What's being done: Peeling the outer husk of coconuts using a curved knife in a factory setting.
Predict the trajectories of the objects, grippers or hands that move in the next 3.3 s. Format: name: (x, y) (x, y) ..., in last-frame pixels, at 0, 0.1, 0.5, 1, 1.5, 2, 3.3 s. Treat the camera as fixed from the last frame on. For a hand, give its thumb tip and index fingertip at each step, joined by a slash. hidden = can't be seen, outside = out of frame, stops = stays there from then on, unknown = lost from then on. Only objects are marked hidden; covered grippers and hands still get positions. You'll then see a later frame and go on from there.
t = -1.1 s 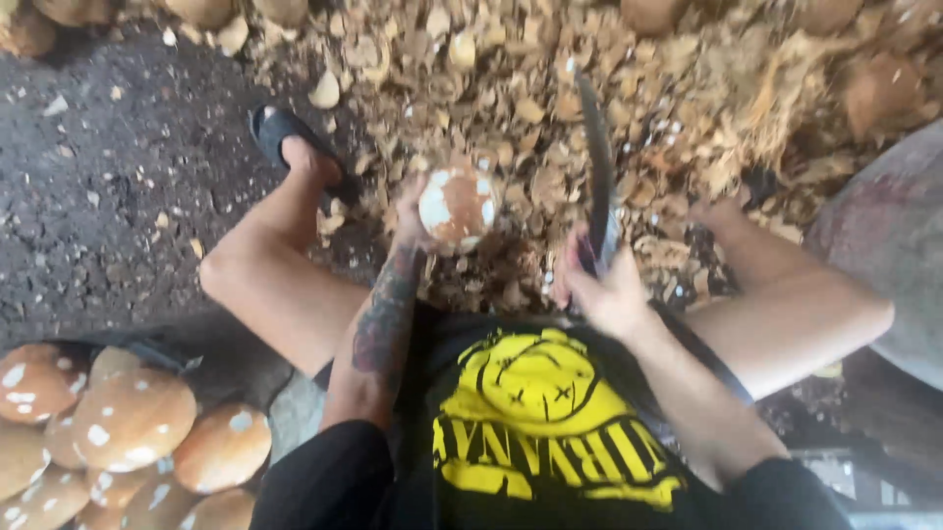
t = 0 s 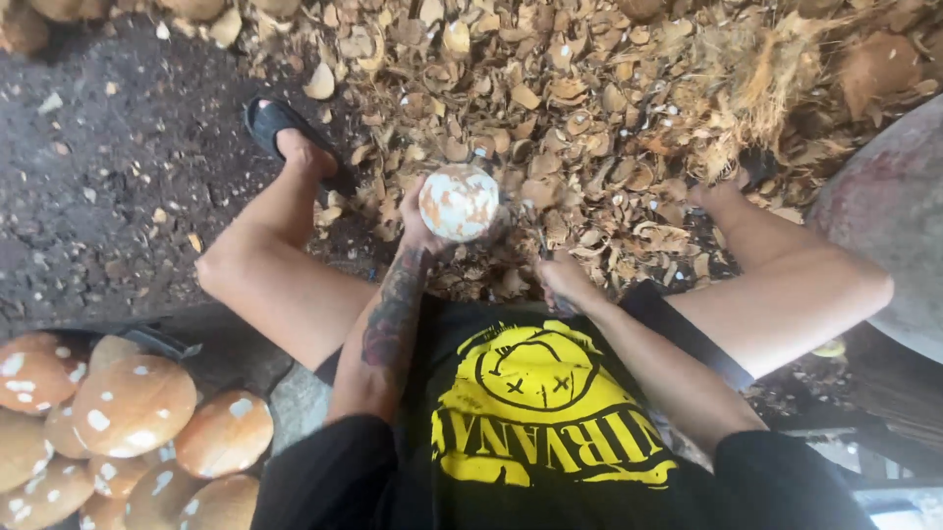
curved knife: (541, 240) (554, 245) (534, 244) (521, 211) (527, 218) (543, 194) (569, 177)
left hand: (416, 184)/(448, 177) (415, 185)/(449, 179) (420, 178)/(444, 182) (427, 172)/(459, 178) (426, 175)/(458, 176) (423, 171)/(459, 173) (425, 177)/(470, 179)
right hand: (533, 272)/(537, 279) (542, 268)/(543, 271) (531, 274)/(534, 275) (527, 270)/(535, 270) (530, 264)/(535, 252) (532, 252)/(541, 239) (563, 227)/(584, 199)

